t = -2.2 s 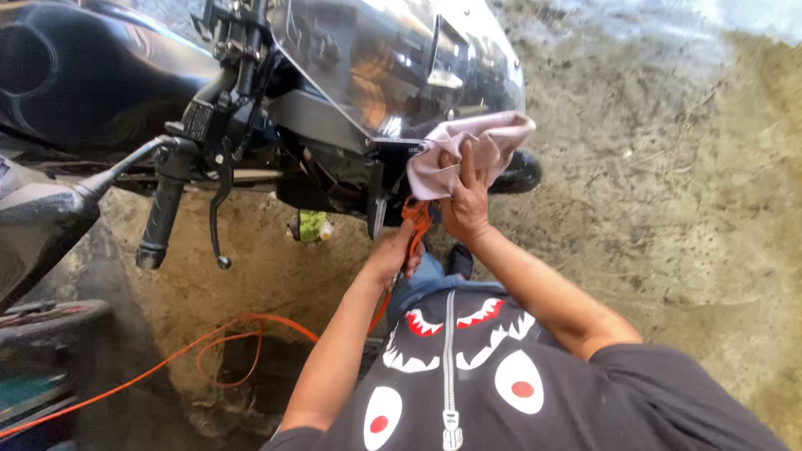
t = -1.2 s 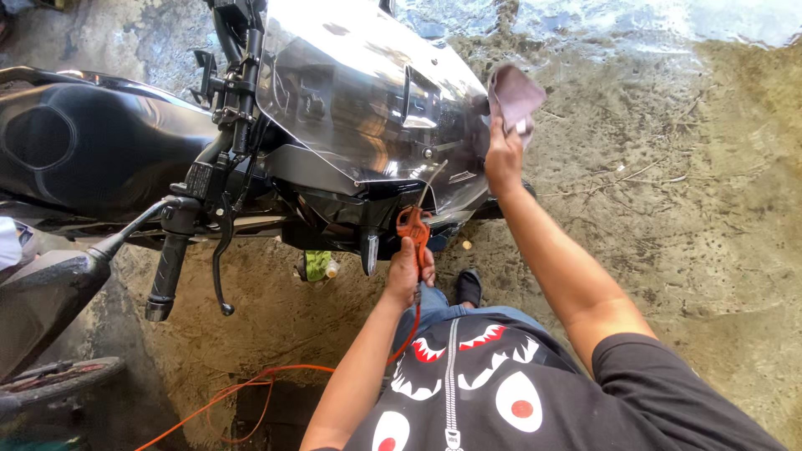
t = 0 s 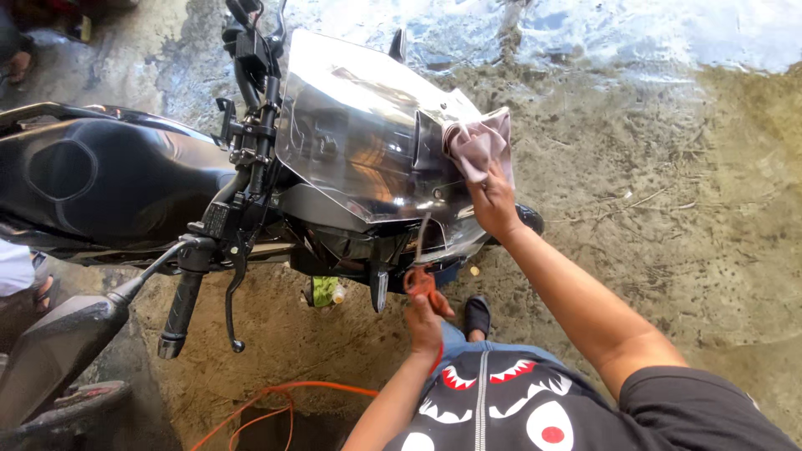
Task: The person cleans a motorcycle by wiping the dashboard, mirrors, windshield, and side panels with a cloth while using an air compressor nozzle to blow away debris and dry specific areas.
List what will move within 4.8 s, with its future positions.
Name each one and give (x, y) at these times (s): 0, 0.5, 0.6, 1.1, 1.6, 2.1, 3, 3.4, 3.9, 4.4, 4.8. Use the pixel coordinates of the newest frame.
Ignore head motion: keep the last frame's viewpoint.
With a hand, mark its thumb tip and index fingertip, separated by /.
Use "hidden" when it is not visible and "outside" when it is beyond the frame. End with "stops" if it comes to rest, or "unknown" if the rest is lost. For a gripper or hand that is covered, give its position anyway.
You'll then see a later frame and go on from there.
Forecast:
pink cleaning cloth: (479, 144) (474, 86) (458, 67) (445, 117) (464, 170) (523, 129) (516, 149) (523, 165) (520, 190) (522, 164) (494, 156)
orange air blow gun with hose: (422, 283) (411, 237) (417, 236) (411, 241) (404, 253) (401, 261) (426, 242) (432, 241) (430, 239) (430, 241) (418, 244)
left hand: (415, 295)/(442, 302) (402, 250)/(431, 270) (408, 251)/(439, 267) (410, 251)/(434, 261) (402, 264)/(427, 271) (396, 276)/(420, 292) (421, 252)/(434, 277) (432, 250)/(432, 278) (427, 246)/(429, 274) (422, 250)/(430, 280) (409, 253)/(429, 278)
right hand: (468, 171)/(461, 149) (470, 110)/(464, 100) (456, 102)/(449, 88) (420, 148)/(423, 125) (443, 206)/(462, 173) (509, 145)/(496, 149) (505, 170)/(493, 174) (509, 183)/(503, 181) (499, 200)/(486, 204) (506, 181)/(503, 170) (483, 167)/(492, 142)

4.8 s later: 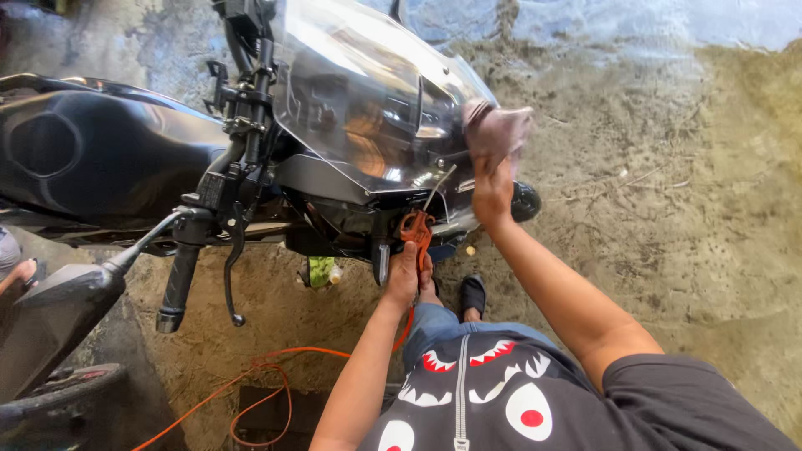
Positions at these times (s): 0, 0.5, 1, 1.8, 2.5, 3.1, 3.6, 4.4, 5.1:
pink cleaning cloth: (496, 135) (476, 93) (447, 146) (379, 153) (391, 217) (419, 202) (446, 197) (436, 253) (337, 101)
orange air blow gun with hose: (416, 231) (399, 227) (395, 229) (341, 277) (318, 264) (311, 255) (323, 245) (321, 235) (287, 178)
left hand: (407, 240)/(428, 265) (393, 240)/(423, 257) (381, 247)/(419, 258) (325, 293)/(368, 296) (312, 283)/(335, 302) (304, 269)/(305, 291) (315, 259)/(312, 274) (308, 239)/(306, 275) (282, 193)/(305, 215)
right hand: (485, 147)/(495, 120) (458, 125)/(452, 124) (446, 180)/(429, 153) (394, 202)/(362, 191) (390, 245)/(380, 220) (405, 222)/(412, 198) (426, 214)/(438, 195) (418, 277)/(419, 270) (315, 118)/(329, 85)

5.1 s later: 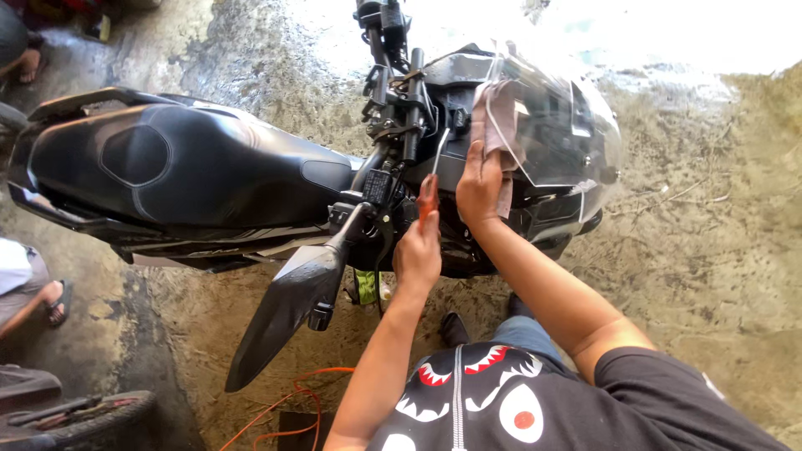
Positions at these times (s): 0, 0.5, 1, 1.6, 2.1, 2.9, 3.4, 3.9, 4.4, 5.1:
pink cleaning cloth: (496, 125) (467, 44) (476, 27) (472, 87) (449, 141) (471, 164) (553, 189) (548, 207) (561, 217) (553, 213)
orange air blow gun with hose: (427, 198) (433, 166) (434, 180) (429, 210) (425, 249) (414, 259) (470, 259) (461, 251) (485, 246) (496, 222)
left hand: (430, 212)/(436, 234) (440, 177)/(441, 194) (441, 191)/(442, 200) (437, 226)/(443, 237) (433, 263)/(424, 234) (422, 272)/(416, 244) (470, 277)/(471, 246) (466, 266)/(466, 262) (489, 261)/(474, 270) (501, 233)/(474, 250)
right hand: (475, 141)/(484, 111) (454, 68)/(460, 57) (461, 52)/(468, 54) (454, 121)/(451, 124) (467, 168)/(464, 144) (446, 212)/(441, 207) (531, 210)/(532, 207) (523, 232)/(535, 205) (548, 238)/(546, 221) (539, 237)/(540, 217)

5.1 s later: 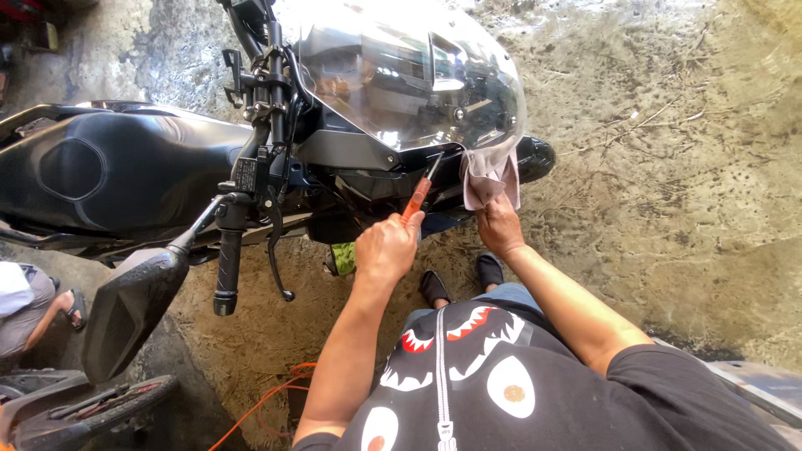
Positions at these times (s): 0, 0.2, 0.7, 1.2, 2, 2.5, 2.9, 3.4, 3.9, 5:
pink cleaning cloth: (490, 177) (486, 175) (485, 183) (486, 182) (504, 175) (432, 179) (360, 165) (490, 185) (432, 191) (323, 229)
orange air blow gun with hose: (416, 200) (398, 199) (439, 187) (444, 186) (448, 193) (356, 245) (319, 259) (341, 275) (341, 267) (309, 287)
left hand: (418, 212)/(400, 232) (400, 212)/(383, 231) (444, 199)/(422, 217) (450, 197)/(442, 224) (454, 202)/(445, 224) (362, 260)/(371, 281) (320, 278)/(332, 296) (341, 292)/(344, 304) (340, 283)/(345, 298) (311, 298)/(325, 303)
right hand: (479, 204)/(477, 183) (475, 204)/(471, 181) (481, 215)/(470, 187) (482, 218)/(470, 189) (500, 190)/(503, 168) (417, 214)/(416, 194) (354, 202)/(349, 168) (479, 175)/(493, 167) (429, 204)/(427, 183) (319, 264)/(305, 252)

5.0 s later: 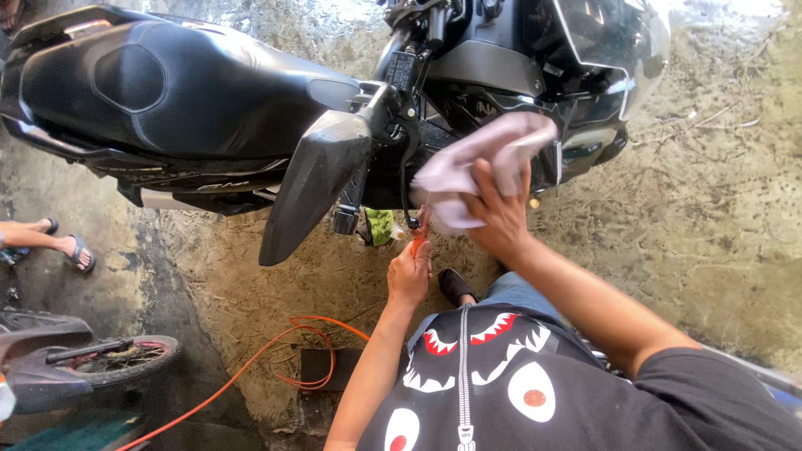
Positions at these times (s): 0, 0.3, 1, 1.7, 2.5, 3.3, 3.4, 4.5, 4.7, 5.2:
pink cleaning cloth: (480, 163) (459, 146) (452, 138) (459, 142) (491, 170) (467, 192) (460, 177) (420, 202) (440, 215) (457, 189)
orange air blow gun with hose: (420, 233) (417, 227) (414, 233) (398, 222) (445, 215) (413, 201) (411, 200) (382, 189) (381, 186) (371, 184)
left hand: (427, 241)/(429, 253) (422, 239)/(422, 246) (418, 235)/(415, 211) (404, 234)/(409, 232) (448, 229)/(438, 237) (425, 207)/(424, 185) (411, 207)/(415, 186) (380, 197)/(370, 203) (376, 194)/(366, 199) (362, 191)/(354, 198)
right hand: (463, 199)/(458, 184) (470, 172)/(466, 151) (458, 161)/(449, 142) (429, 148)/(429, 118) (491, 193)/(490, 175) (462, 201)/(462, 171) (449, 190)/(455, 158) (417, 204)/(431, 198) (455, 216)/(466, 216) (442, 179)/(445, 186)

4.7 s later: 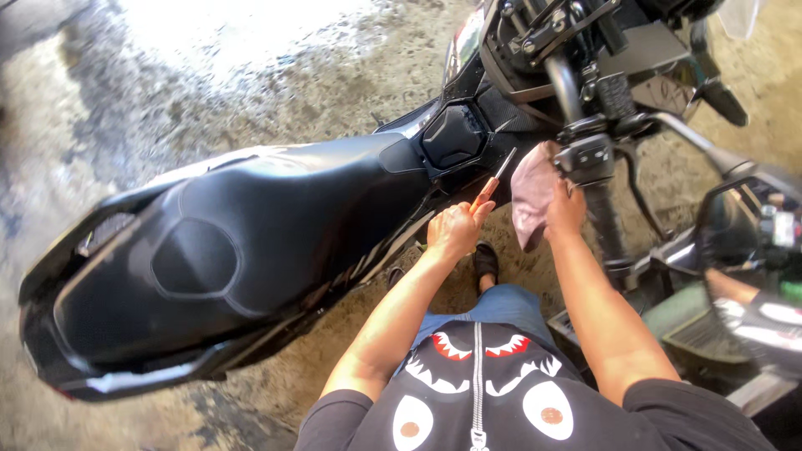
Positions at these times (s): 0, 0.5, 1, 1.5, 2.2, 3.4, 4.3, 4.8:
pink cleaning cloth: (534, 190) (521, 158) (490, 153) (479, 156) (494, 79) (504, 40) (484, 53) (573, 165)
orange air blow gun with hose: (484, 195) (469, 201) (461, 190) (450, 173) (425, 159) (416, 166) (407, 169) (407, 169)
left hand: (491, 205)/(469, 218) (470, 211)/(453, 226) (464, 194)/(451, 213) (452, 177)/(445, 195) (431, 163)/(420, 184) (408, 172)/(427, 180) (403, 175)/(407, 202) (405, 173)/(407, 198)
right hand: (556, 181)/(561, 175) (501, 159)/(505, 163) (479, 176)/(476, 152) (465, 181)/(465, 164) (491, 101)/(504, 71) (535, 51)/(532, 35) (505, 51)/(497, 42) (604, 163)/(608, 155)

